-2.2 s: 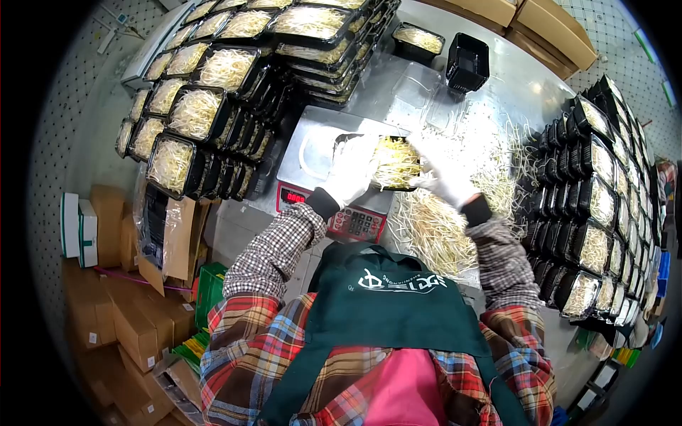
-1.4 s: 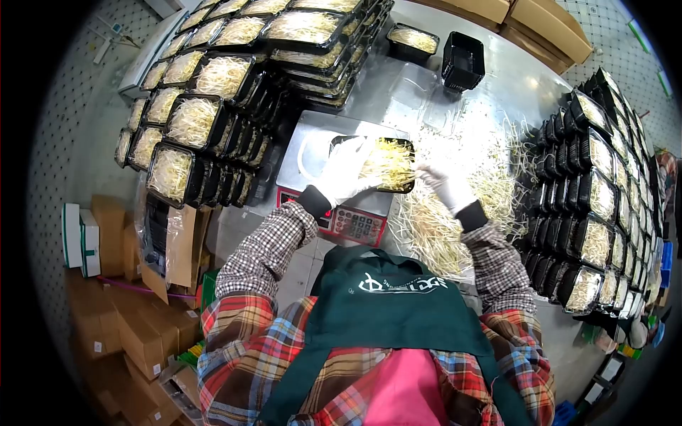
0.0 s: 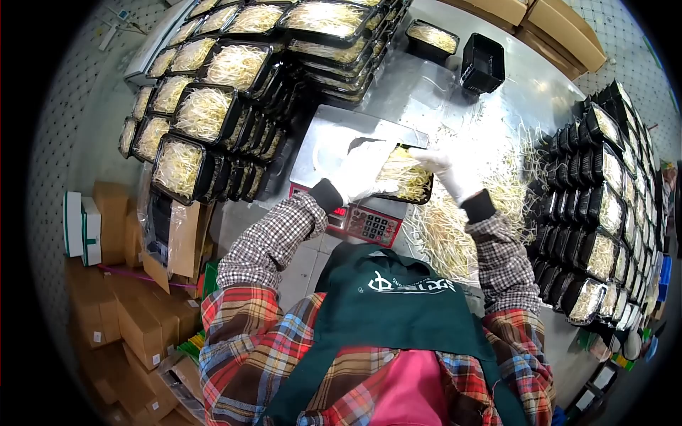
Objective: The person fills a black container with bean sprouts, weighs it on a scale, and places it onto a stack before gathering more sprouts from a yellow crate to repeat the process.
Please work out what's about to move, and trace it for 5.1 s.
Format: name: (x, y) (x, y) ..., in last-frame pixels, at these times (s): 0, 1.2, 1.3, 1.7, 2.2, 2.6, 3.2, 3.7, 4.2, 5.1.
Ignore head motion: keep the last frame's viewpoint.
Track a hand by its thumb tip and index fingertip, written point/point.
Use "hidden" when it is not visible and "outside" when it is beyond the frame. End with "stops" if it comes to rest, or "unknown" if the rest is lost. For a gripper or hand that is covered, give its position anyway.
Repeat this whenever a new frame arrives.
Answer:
clear plastic lid: (456, 113) (456, 113) (456, 113) (456, 113) (456, 113) (452, 116) (428, 157) (386, 103) (366, 102) (384, 165)
left hand: (393, 186)/(394, 143) (362, 175)/(385, 144) (361, 178)/(386, 142) (388, 187)/(387, 146) (371, 175)/(393, 146) (261, 181)/(262, 162) (368, 102)/(387, 106) (354, 139)/(374, 139) (324, 136)/(320, 109) (353, 143)/(359, 140)
right hand: (421, 161)/(413, 154) (401, 189)/(394, 145) (405, 193)/(399, 148) (392, 171)/(394, 146) (456, 136)/(459, 124) (445, 131)/(450, 124) (466, 198)/(465, 191) (417, 161)/(419, 157) (477, 183)/(488, 149) (416, 151)/(414, 151)

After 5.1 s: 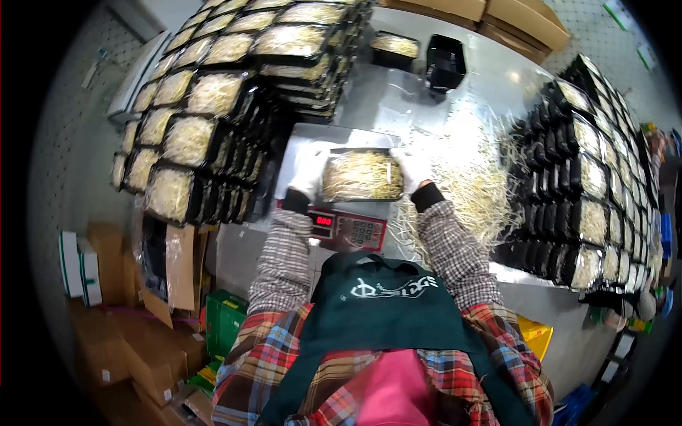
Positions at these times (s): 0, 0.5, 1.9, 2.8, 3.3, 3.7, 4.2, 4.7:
black plastic tray: (362, 177) (358, 179) (395, 38) stops
clear plastic lid: (362, 173) (358, 175) (396, 33) stops
black plastic tray: (445, 60) (445, 60) (447, 52) (348, 158) (344, 165) stops
bunch of bean sprouts: hidden hidden hidden hidden (461, 199) (466, 199) (458, 221) (458, 208)
left hand: (329, 154)/(334, 150) (324, 190)/(319, 187) (375, 157)/(376, 151) (328, 183)/(347, 160) (450, 207)/(458, 166) (448, 197)/(463, 174) (433, 241)/(456, 194) (436, 219)/(456, 180)
right hand: (390, 153)/(388, 154) (391, 191)/(402, 183) (424, 47)/(435, 41) (370, 189)/(366, 166) (462, 223)/(467, 183) (481, 209)/(481, 174) (463, 252)/(476, 203) (464, 232)/(474, 184)

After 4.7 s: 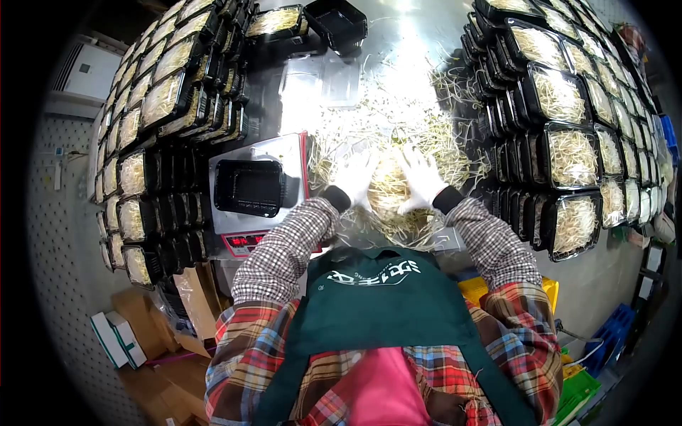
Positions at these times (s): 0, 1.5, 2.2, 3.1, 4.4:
black plastic tray: (248, 187) (248, 187) (248, 187) (248, 187) (278, 133)
bunch of bean sprouts: (388, 184) (411, 172) (383, 178) (345, 174) (376, 122)
left hand: (368, 203)/(376, 153) (354, 190)/(363, 167) (361, 177)/(366, 162) (356, 200)/(358, 197) (253, 139)/(243, 115)
right hand: (404, 208)/(397, 151) (444, 171)/(440, 149) (410, 178)/(404, 158) (359, 198)/(355, 143) (398, 133)/(362, 92)

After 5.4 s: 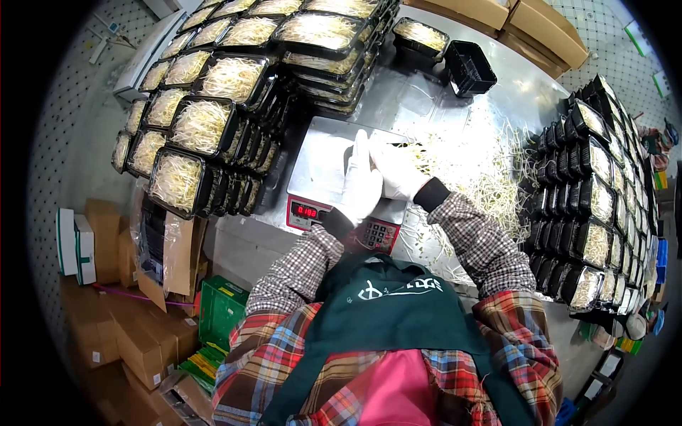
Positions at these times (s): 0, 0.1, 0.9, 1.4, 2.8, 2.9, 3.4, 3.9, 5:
left hand: (377, 174)/(362, 133) (377, 174)/(369, 134) (388, 175)/(389, 146) (385, 170)/(385, 143) (401, 175)/(406, 163) (400, 172)/(403, 159) (339, 154)/(348, 144) (396, 187)/(404, 150) (357, 194)/(361, 136)
right hand: (362, 181)/(361, 152) (371, 185)/(367, 148) (492, 147)/(485, 138) (403, 162)/(397, 150) (478, 181)/(480, 169) (476, 194)/(478, 167) (441, 169)/(438, 141) (422, 178)/(421, 169) (415, 196)/(418, 144)

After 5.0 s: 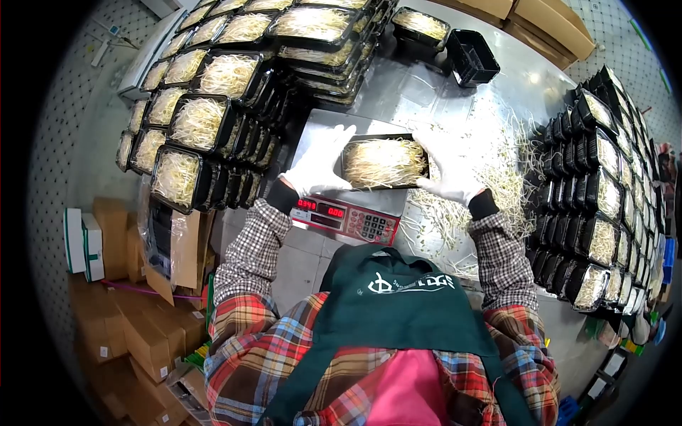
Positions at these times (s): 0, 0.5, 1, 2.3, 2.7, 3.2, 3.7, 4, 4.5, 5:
black plastic tray: (385, 162) (382, 160) (385, 161) (378, 163) (378, 163) (378, 163) (378, 163) (376, 165) (379, 175) (379, 170)
clear plastic lid: (450, 108) (450, 108) (450, 108) (457, 111) (452, 88) (441, 173) (391, 158) (376, 160) (379, 172) (378, 167)
left hand: (352, 186)/(355, 128) (373, 177)/(373, 133) (354, 175)/(341, 129) (325, 144)/(310, 118) (290, 93)/(310, 88) (394, 202)/(411, 178) (375, 142)/(379, 132) (345, 136)/(345, 129) (345, 154)/(350, 152) (347, 145)/(352, 144)
right hand: (412, 188)/(413, 134) (387, 173)/(382, 136) (461, 179)/(455, 169) (461, 127)/(458, 126) (509, 121)/(505, 115) (480, 175)/(478, 172) (435, 151)/(431, 141) (405, 137)/(406, 133) (406, 146)/(404, 145) (410, 176)/(417, 175)

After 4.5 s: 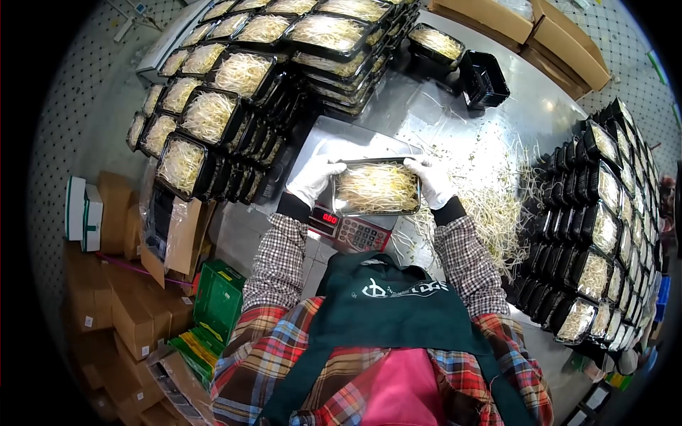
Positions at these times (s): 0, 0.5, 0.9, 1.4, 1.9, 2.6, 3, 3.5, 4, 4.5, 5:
black plastic tray: (376, 187) (376, 183) (375, 185) (371, 182) (394, 193) (453, 35) (442, 37) (455, 37) stops
clear plastic lid: (376, 184) (376, 180) (376, 182) (377, 191) (397, 215) (454, 32) (443, 33) (453, 33) stops
black plastic tray: (485, 79) (485, 79) (485, 79) (485, 79) (485, 79) (485, 79) (485, 79) (485, 79) (496, 69) (455, 112) (417, 118)
bunch of bean sprouts: (376, 186) (376, 181) (375, 184) (376, 190) (397, 216) (454, 33) (443, 34) (454, 34) stops
left hand: (345, 163)/(350, 162) (348, 155)/(353, 154) (339, 197)/(337, 198) (337, 198)/(332, 190) (360, 212)/(355, 192) (420, 15)/(423, 17) (423, 26)/(419, 32) (487, 98)/(499, 87) (509, 89)/(508, 84) (458, 141)/(461, 130) (422, 144)/(414, 146)
right hand: (405, 162)/(404, 161) (405, 192)/(414, 191) (407, 201)/(413, 203) (409, 194)/(424, 174) (411, 201)/(418, 187) (506, 201)/(504, 197) (513, 177)/(513, 172) (515, 160)/(513, 156) (507, 134)/(504, 132) (496, 119)/(494, 111) (495, 80)/(496, 71)

